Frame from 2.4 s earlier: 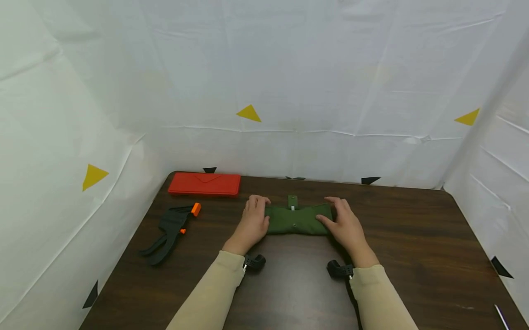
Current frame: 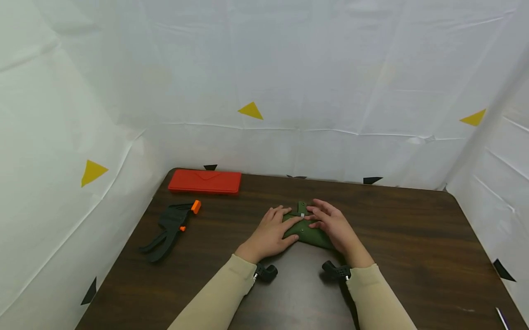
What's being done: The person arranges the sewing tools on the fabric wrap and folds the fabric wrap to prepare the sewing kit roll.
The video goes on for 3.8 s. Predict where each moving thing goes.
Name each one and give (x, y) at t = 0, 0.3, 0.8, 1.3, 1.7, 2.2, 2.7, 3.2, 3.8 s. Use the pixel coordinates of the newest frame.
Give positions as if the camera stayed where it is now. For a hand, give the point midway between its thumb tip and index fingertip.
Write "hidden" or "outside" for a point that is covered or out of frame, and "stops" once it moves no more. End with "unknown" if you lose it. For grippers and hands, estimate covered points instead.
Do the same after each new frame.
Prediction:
green fabric sewing kit wrap: hidden (302, 230) (300, 227) (295, 224) stops

